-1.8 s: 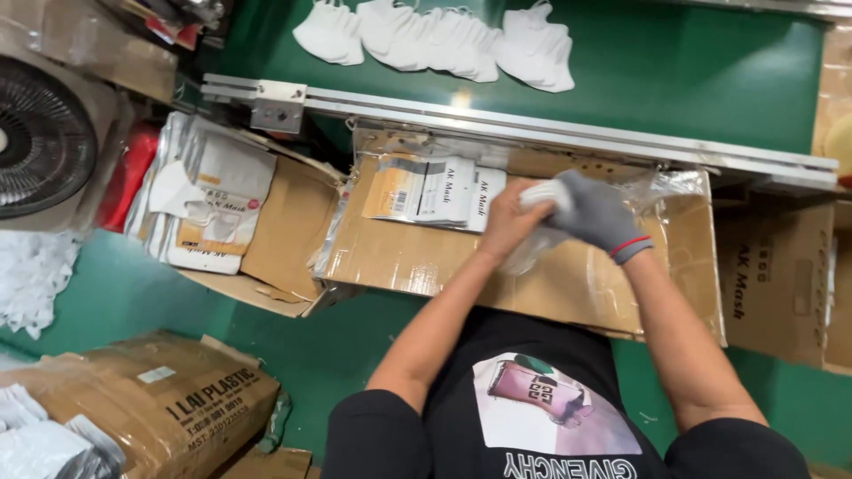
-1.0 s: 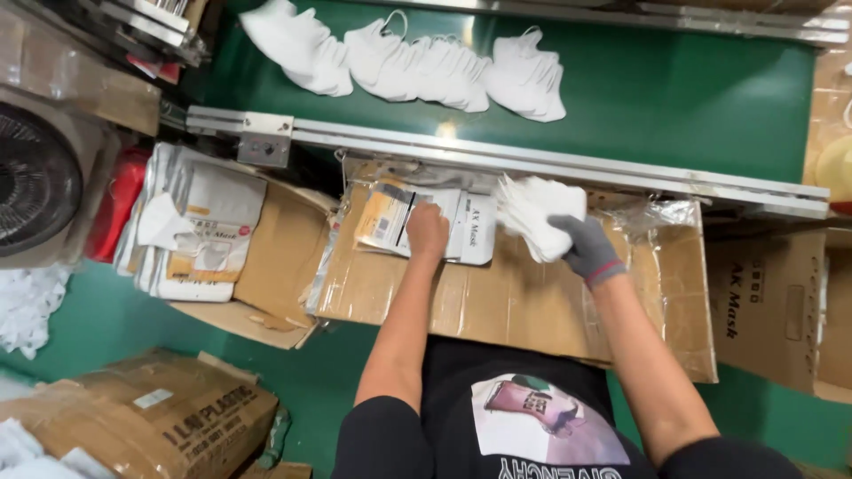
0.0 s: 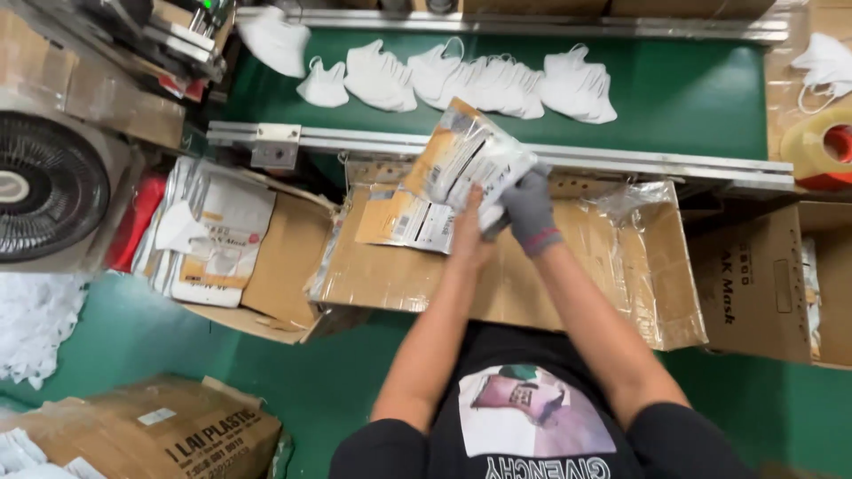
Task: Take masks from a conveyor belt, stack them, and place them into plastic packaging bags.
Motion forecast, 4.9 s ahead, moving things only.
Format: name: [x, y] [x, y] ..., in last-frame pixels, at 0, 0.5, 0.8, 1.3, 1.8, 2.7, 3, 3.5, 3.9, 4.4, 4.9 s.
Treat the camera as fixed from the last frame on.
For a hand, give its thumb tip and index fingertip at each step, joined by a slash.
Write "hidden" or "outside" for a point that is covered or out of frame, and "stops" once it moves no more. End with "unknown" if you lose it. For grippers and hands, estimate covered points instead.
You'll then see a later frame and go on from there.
stack of white masks: [576, 88] [576, 88] [576, 88] [576, 88] [589, 100] [478, 76] [500, 76] [441, 69] [446, 121] [465, 109] [476, 113]
AK Mask plastic bag: [470, 160] [470, 233] [486, 226] [482, 229] [531, 220] stops
left hand: [481, 190]/[477, 177] [472, 196]/[469, 188] [484, 190]/[482, 188] [462, 181]/[460, 185] [471, 134]/[464, 121] [499, 143]/[491, 127] [486, 134]/[469, 116] [464, 131]/[455, 117] [447, 140]/[436, 126] [465, 155]/[447, 103] [478, 162]/[468, 124]
right hand: [495, 190]/[490, 173] [489, 219]/[485, 209] [502, 213]/[508, 204] [517, 236]/[511, 236] [588, 123]/[618, 129] [486, 94]/[497, 82] [506, 105]/[515, 99] [464, 103]/[471, 83] [474, 127]/[475, 107] [475, 143]/[474, 100] [479, 156]/[484, 99]

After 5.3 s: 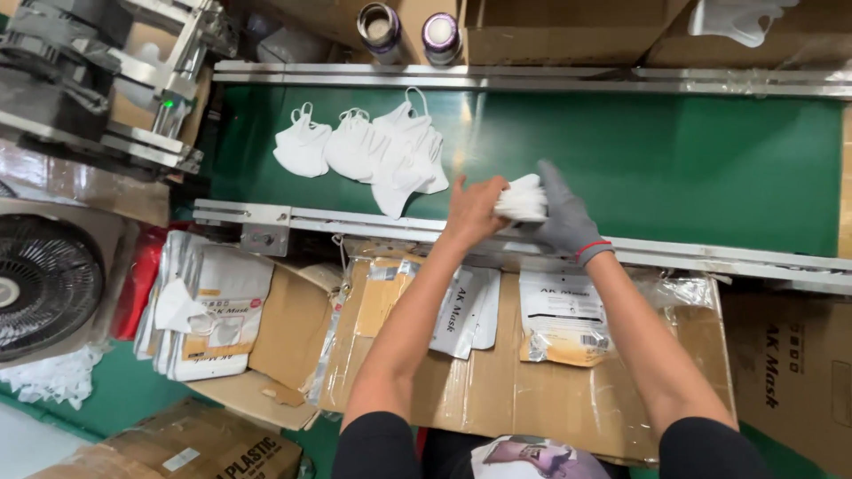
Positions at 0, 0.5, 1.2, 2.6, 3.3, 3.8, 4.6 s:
stack of white masks: [522, 201] [593, 143] [498, 279] [606, 194] [614, 188] [621, 173] [619, 227]
AK Mask plastic bag: [419, 306] [419, 306] [420, 294] [409, 265] stops
left hand: [509, 217]/[506, 187] [471, 261]/[461, 250] [450, 276]/[447, 267] [573, 204]/[569, 189] [579, 197]/[575, 186] [579, 184]/[578, 137] [433, 272]/[432, 272]
right hand: [520, 224]/[539, 155] [603, 165]/[605, 130] [516, 268]/[521, 242] [715, 5]/outside [687, 31]/[693, 11] [655, 161]/[642, 151] [648, 224]/[653, 205]

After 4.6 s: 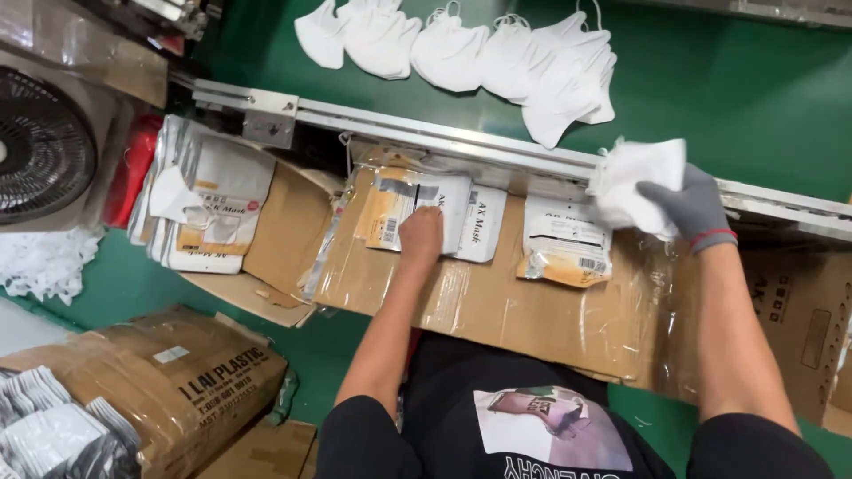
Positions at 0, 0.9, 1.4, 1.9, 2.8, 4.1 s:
stack of white masks: [638, 184] [499, 246] hidden hidden [540, 289] [721, 198]
AK Mask plastic bag: [419, 212] [441, 257] [488, 233] [506, 286] [454, 267] [464, 244]
left hand: [442, 218]/[440, 219] [461, 257]/[464, 253] [485, 250]/[476, 233] [509, 300]/[496, 274] [551, 271]/[552, 237] [522, 234]/[515, 210]
right hand: [663, 187]/[670, 169] [502, 249]/[516, 239] [529, 243]/[530, 219] [520, 270]/[520, 244] [572, 271]/[572, 246] [620, 285]/[637, 256]

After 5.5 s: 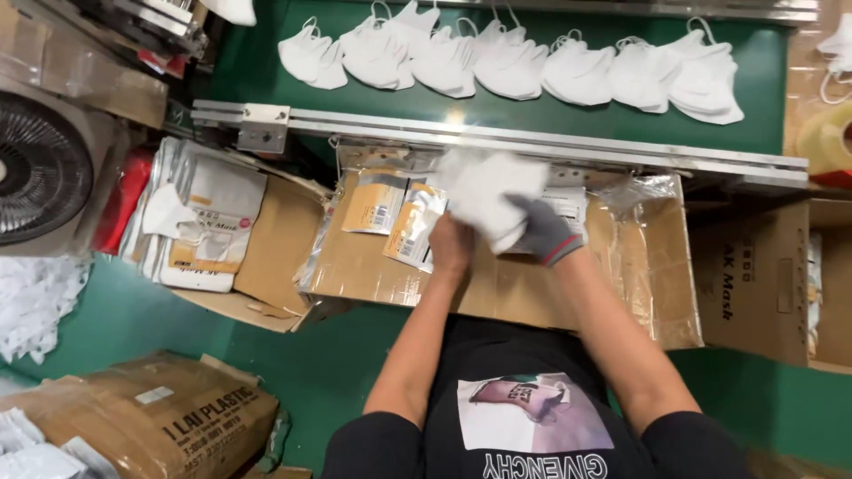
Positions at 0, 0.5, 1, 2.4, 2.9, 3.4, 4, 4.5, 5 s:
stack of white masks: [490, 193] [515, 215] hidden hidden hidden hidden hidden hidden hidden
stack of white masks: [700, 80] [700, 80] [700, 80] [700, 80] [673, 85] [641, 82] [629, 74] [617, 99] [627, 107]
AK Mask plastic bag: [423, 226] [474, 187] [491, 149] [536, 242] [554, 244] stops
left hand: [468, 223]/[465, 218] [518, 183]/[514, 181] [496, 180]/[505, 168] [535, 175]/[525, 161] [626, 115]/[624, 82] [568, 83]/[554, 80] [602, 96]/[601, 74] [608, 107]/[593, 83] [609, 126]/[599, 91]
right hand: [517, 192]/[506, 188] [515, 201]/[532, 191] [509, 200]/[506, 170] [725, 121]/[735, 115] [660, 84]/[684, 75] [638, 81]/[649, 78] [650, 101]/[675, 58] [625, 111]/[643, 85] [614, 129]/[641, 97]

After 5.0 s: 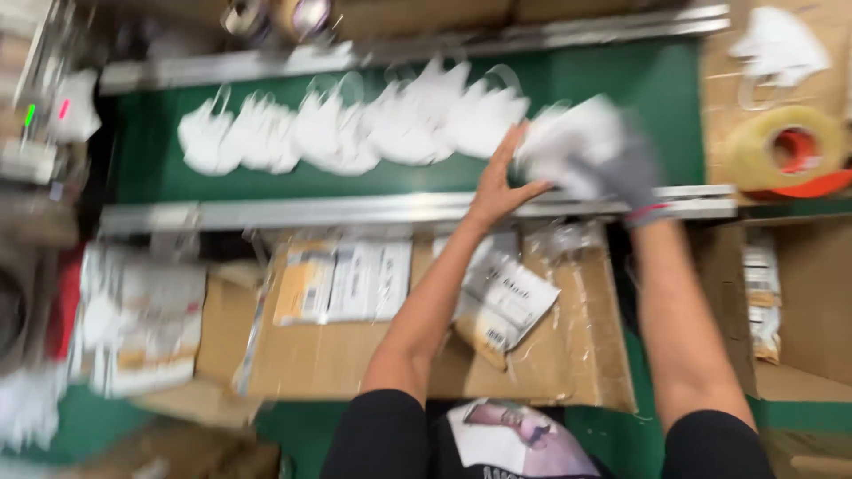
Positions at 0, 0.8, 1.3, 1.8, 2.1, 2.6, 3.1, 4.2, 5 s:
stack of white masks: [572, 146] [410, 252] [390, 261] hidden hidden hidden hidden hidden hidden
stack of white masks: [485, 120] [485, 120] [485, 120] [485, 120] [485, 120] [485, 120] [485, 120] [525, 78] [463, 85]
AK Mask plastic bag: [506, 309] [506, 309] [506, 309] [506, 309] [506, 309] [506, 309] [512, 305] [490, 318] [490, 318]
AK Mask plastic bag: [330, 282] [339, 281] [345, 295] [400, 229] [416, 259] [430, 326] [583, 286] [475, 260] [475, 260]
left hand: [549, 187]/[533, 146] [370, 263]/[370, 263] [374, 274]/[374, 274] [408, 265]/[419, 245] [397, 279]/[386, 269] [409, 267]/[405, 266] [487, 290]/[463, 264] [468, 154]/[446, 125] [424, 128]/[414, 119]
right hand: [562, 171]/[587, 132] [427, 249]/[433, 217] [407, 261]/[417, 241] [433, 230]/[426, 217] [430, 255]/[428, 234] [435, 286]/[443, 279] [599, 271]/[603, 237] [502, 85]/[507, 75] [432, 119]/[446, 93]

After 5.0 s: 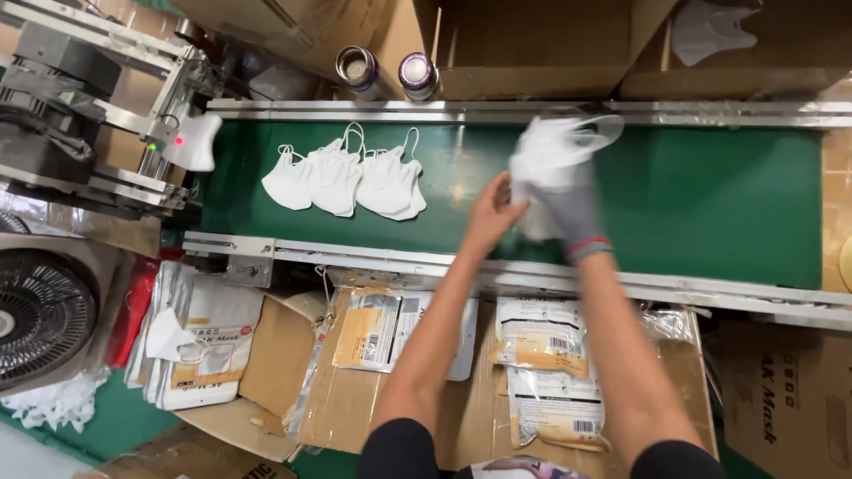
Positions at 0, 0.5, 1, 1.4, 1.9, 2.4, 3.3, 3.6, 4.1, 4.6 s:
stack of white masks: [549, 170] [488, 223] [483, 237] [485, 224] [466, 303] [417, 346] hidden hidden hidden hidden
AK Mask plastic bag: [383, 330] [383, 330] [383, 330] [383, 330] [385, 341] [387, 338] [428, 282] [436, 346] [456, 381] [529, 349]
left hand: [498, 200]/[489, 190] [483, 241]/[469, 209] [481, 256]/[465, 197] [472, 266]/[457, 241] [422, 334]/[424, 333] [416, 340]/[414, 330] [454, 327]/[461, 321] [422, 324]/[422, 313] [445, 345]/[435, 346] [460, 297]/[471, 303]
right hand: [513, 197]/[528, 174] [505, 230]/[505, 198] [492, 252]/[497, 197] [491, 238]/[501, 202] [491, 287]/[495, 261] [445, 324]/[439, 319] [452, 291]/[447, 274] [462, 324]/[460, 314] [456, 336]/[462, 328] [549, 366]/[551, 334]

